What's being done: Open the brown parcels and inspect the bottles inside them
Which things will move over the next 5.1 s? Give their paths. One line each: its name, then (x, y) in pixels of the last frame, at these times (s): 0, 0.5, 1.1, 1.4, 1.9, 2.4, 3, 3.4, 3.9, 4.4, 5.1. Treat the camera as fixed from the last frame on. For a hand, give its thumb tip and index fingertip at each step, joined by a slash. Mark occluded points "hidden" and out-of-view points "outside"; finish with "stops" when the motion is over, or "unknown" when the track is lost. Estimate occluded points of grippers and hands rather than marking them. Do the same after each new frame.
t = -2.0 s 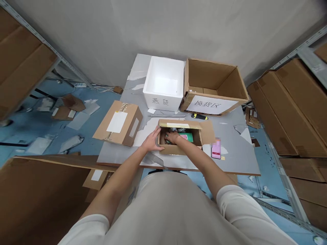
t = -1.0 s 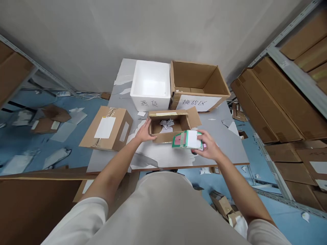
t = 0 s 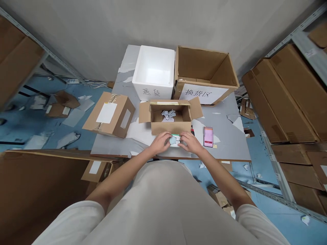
left hand: (168, 142)/(173, 137) (174, 143)/(174, 136) (174, 145)/(174, 135) (172, 147)/(173, 134) (170, 147)/(173, 137) (171, 147)/(172, 137) (171, 147)/(173, 136) (170, 146)/(169, 130) (170, 146)/(173, 140) (161, 148)/(157, 143) (169, 152)/(170, 136)
right hand: (179, 145)/(179, 143) (181, 147)/(176, 140) (182, 138)/(176, 135) (179, 138)/(175, 136) (182, 137)/(179, 136) (181, 147)/(178, 142) (181, 143)/(176, 136) (178, 143)/(178, 139) (173, 149)/(170, 135) (180, 140)/(184, 128) (179, 147)/(178, 137)

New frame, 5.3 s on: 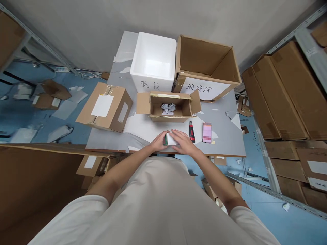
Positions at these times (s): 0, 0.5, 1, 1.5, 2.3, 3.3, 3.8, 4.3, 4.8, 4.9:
green and white bottle carton: (170, 140) (167, 141) (167, 138) (164, 139) (170, 141) (190, 133) stops
pale blue bottle: hidden hidden (169, 138) (168, 140) (171, 139) (177, 117) (176, 122) (177, 115) stops
left hand: (169, 146)/(170, 132) (169, 149)/(169, 136) (167, 146)/(167, 133) (167, 148)/(166, 128) (170, 146)/(172, 134) (177, 137)/(164, 116) (166, 133)/(176, 129) (171, 136)/(166, 123) (164, 133)/(168, 124) (170, 137)/(165, 125)
right hand: (173, 147)/(168, 135) (171, 150)/(164, 140) (181, 141)/(174, 139) (171, 140)/(165, 137) (176, 143)/(170, 135) (185, 110)/(187, 96) (188, 99)/(183, 94) (196, 94)/(188, 90) (190, 92)/(190, 89) (190, 93)/(189, 89)

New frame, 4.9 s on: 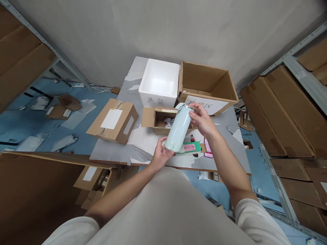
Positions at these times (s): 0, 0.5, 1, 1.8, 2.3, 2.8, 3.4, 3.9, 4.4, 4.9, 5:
green and white bottle carton: (191, 147) (191, 147) (192, 148) (170, 146) (169, 150) (168, 150) (168, 150) (167, 150) (168, 148) stops
pale blue bottle: (179, 129) (180, 134) (213, 131) (182, 152) (187, 144) (181, 151) (174, 150) (168, 149) (170, 147) hidden hidden
left hand: (172, 151)/(168, 139) (166, 142)/(178, 147) (188, 158)/(190, 144) (171, 154)/(168, 146) (167, 157)/(168, 146) (167, 157)/(167, 146) (167, 158)/(167, 146) (167, 157)/(165, 146) (166, 155)/(166, 143) (171, 152)/(169, 144) (171, 154)/(169, 145)
right hand: (190, 112)/(190, 107) (196, 121)/(195, 114) (226, 132)/(234, 124) (196, 158)/(200, 148) (193, 152)/(199, 145) (184, 165)/(188, 159) (178, 157)/(175, 148) (171, 155)/(170, 149) (171, 160)/(170, 146) (179, 152)/(184, 141) (183, 151)/(194, 139)

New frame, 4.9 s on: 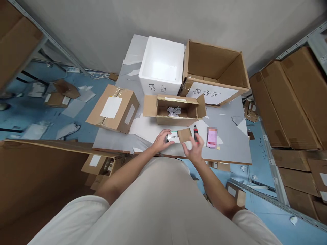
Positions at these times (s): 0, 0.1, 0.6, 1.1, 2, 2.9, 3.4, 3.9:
green and white bottle carton: (172, 137) (173, 138) (169, 139) (168, 139) hidden hidden (199, 78) (199, 78)
left hand: (174, 142)/(172, 134) (174, 145)/(172, 136) (170, 146)/(168, 131) (169, 147)/(166, 126) (156, 118)/(159, 116) (156, 119)/(159, 116) (156, 117)/(157, 109) (161, 119)/(159, 117)
right hand: (182, 143)/(188, 132) (187, 143)/(199, 130) (165, 144)/(169, 130) (170, 149)/(164, 135) unknown

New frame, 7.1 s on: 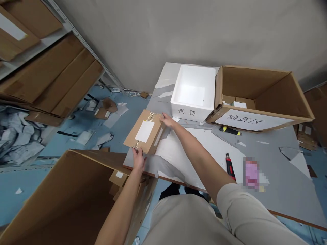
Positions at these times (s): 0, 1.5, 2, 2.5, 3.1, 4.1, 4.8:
taped brown parcel with white labels: (147, 132) (208, 160) (207, 165) (205, 157) (209, 170) (206, 166) (202, 163)
left hand: (140, 146)/(134, 143) (189, 176)/(187, 158) (186, 159)/(185, 154) (181, 158)/(181, 153) (185, 165)/(184, 161) (185, 167)/(183, 161) (182, 175)/(181, 166)
right hand: (159, 118)/(161, 112) (226, 187)/(228, 173) (234, 170)/(229, 170) (233, 175)/(228, 167) (238, 176)/(233, 179) (230, 180)/(225, 173) (223, 190)/(222, 176)

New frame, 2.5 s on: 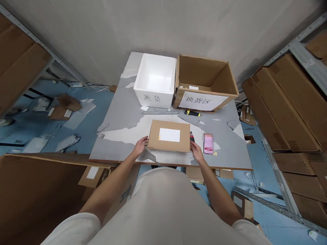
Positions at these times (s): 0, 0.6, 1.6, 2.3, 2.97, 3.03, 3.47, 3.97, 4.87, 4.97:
taped brown parcel with white labels: (169, 136) (170, 144) (169, 142) (167, 142) (169, 139) (169, 138) (169, 135) stops
red and black utility knife: (192, 139) (192, 139) (192, 139) (192, 139) (192, 139) (192, 139) (193, 140) (195, 122) (169, 132) (178, 133)
left hand: (147, 140)/(149, 137) (149, 143)/(150, 141) (149, 145)/(150, 142) (149, 154)/(150, 148) (153, 141)/(150, 138) (153, 139)/(151, 137) (153, 137)/(149, 133) (160, 146)/(162, 139) stops
right hand: (191, 145)/(189, 141) (191, 144)/(189, 148) (187, 148)/(185, 145) (185, 159)/(185, 149) (189, 138)/(187, 142) (188, 135)/(186, 141) (190, 141)/(192, 139) (193, 131)/(193, 122) (178, 134)/(168, 132) (186, 135)/(176, 134)

